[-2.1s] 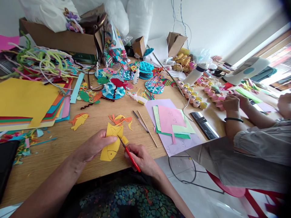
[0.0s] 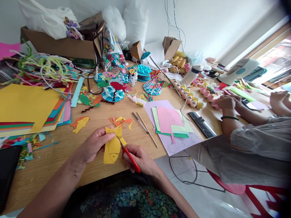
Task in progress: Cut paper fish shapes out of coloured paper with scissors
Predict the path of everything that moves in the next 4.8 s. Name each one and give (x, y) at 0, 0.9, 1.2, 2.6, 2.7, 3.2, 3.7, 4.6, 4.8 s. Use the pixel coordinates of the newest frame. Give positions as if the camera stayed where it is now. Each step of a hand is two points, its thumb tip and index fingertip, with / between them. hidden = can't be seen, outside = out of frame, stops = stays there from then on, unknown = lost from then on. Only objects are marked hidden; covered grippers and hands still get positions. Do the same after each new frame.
red-handled scissors: (127, 153) (117, 156) (120, 160) (128, 162) (128, 162) (129, 162) (129, 164) stops
yellow paper with fish drawing: (113, 145) (106, 141) (111, 140) (122, 139) (122, 139) (122, 139) (122, 142) (123, 144) (123, 144)
left hand: (120, 135)/(115, 136) (109, 132)/(105, 133) (110, 134)/(109, 134) (120, 133)/(117, 136) (120, 133)/(118, 136) (120, 133)/(118, 137) (121, 134)/(118, 138) stops
right hand: (120, 153)/(126, 160) (107, 146)/(111, 159) (109, 146)/(106, 159) (116, 146)/(113, 155) (117, 146)/(113, 155) (116, 148)/(113, 154) (117, 148)/(112, 157) (115, 150)/(114, 157) (116, 149)/(112, 154)

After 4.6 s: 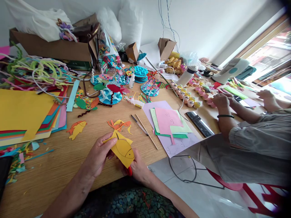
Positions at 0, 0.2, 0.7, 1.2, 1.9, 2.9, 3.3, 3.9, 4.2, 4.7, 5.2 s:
red-handled scissors: (130, 171) (130, 171) (132, 170) (135, 168) (128, 145) (129, 119) (116, 124) (123, 136) (120, 149) (122, 148) (123, 149)
yellow paper with fish drawing: (122, 149) (122, 150) (124, 152) (126, 151) (118, 143) (99, 131) (84, 134) (80, 132) (82, 130) (86, 130) (88, 130)
left hand: (120, 139)/(117, 142) (121, 140)/(117, 142) (123, 141)/(119, 141) (127, 139)/(121, 141) (120, 133)/(116, 134) (110, 138)/(110, 136) (102, 128)/(98, 137) (102, 126)/(101, 136) (107, 125)/(107, 126) (110, 127)/(110, 127) (112, 128)/(112, 127)
right hand: (114, 156)/(113, 163) (115, 155)/(112, 160) (118, 154)/(112, 159) (122, 149)/(115, 157) (121, 138)/(119, 148) (114, 126)/(121, 121) (100, 131)/(109, 126) (111, 141)/(117, 141) (112, 150)/(122, 158) (113, 147)/(120, 155) (114, 148)/(121, 156)

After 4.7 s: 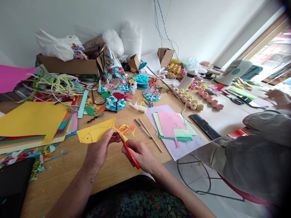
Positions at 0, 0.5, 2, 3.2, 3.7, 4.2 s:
red-handled scissors: (127, 148) (128, 149) (132, 151) (133, 151) (133, 152) (134, 154)
yellow paper with fish drawing: (96, 132) (98, 132) (105, 134) (107, 133) stops
left hand: (117, 129)/(117, 130) (118, 130)/(118, 129) (122, 133)/(122, 131) (124, 134)/(124, 132) (125, 135)/(125, 135) (124, 137)/(125, 137)
right hand: (119, 147)/(126, 155) (120, 148)/(127, 157) (124, 149)/(131, 157) (126, 149)/(133, 158) (126, 151)/(133, 160) (126, 153)/(134, 161)

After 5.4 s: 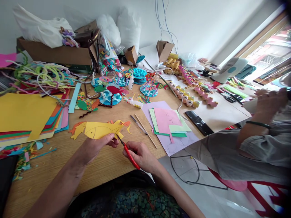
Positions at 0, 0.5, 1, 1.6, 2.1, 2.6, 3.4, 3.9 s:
red-handled scissors: (127, 151) (128, 151) (129, 150) (130, 149) (133, 148) (132, 146) (136, 147) (138, 148)
yellow paper with fish drawing: (102, 130) (102, 129) (104, 128) (106, 134) (106, 140) (112, 140) (122, 140) (124, 142)
left hand: (116, 135)/(118, 136) (116, 136)/(118, 137) (114, 132)/(116, 131) (107, 136)/(110, 133) (115, 135)/(114, 137) unknown
right hand: (120, 150)/(128, 157) (121, 151)/(130, 157) (124, 148)/(132, 156) (125, 151)/(134, 156) (127, 148)/(133, 154) (125, 147)/(128, 152) (128, 144)/(132, 151) (130, 145)/(133, 152)

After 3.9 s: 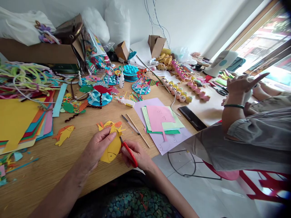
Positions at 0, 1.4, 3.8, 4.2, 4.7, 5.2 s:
yellow paper with fish drawing: (112, 146) (112, 150) (103, 156) stops
left hand: (119, 133)/(116, 138) (121, 137)/(116, 140) (118, 142)/(116, 146) (117, 144)/(113, 147) (118, 144)/(117, 147) (119, 145)/(117, 148)
right hand: (118, 148)/(123, 155) (120, 150)/(123, 158) (118, 156)/(125, 162) stops

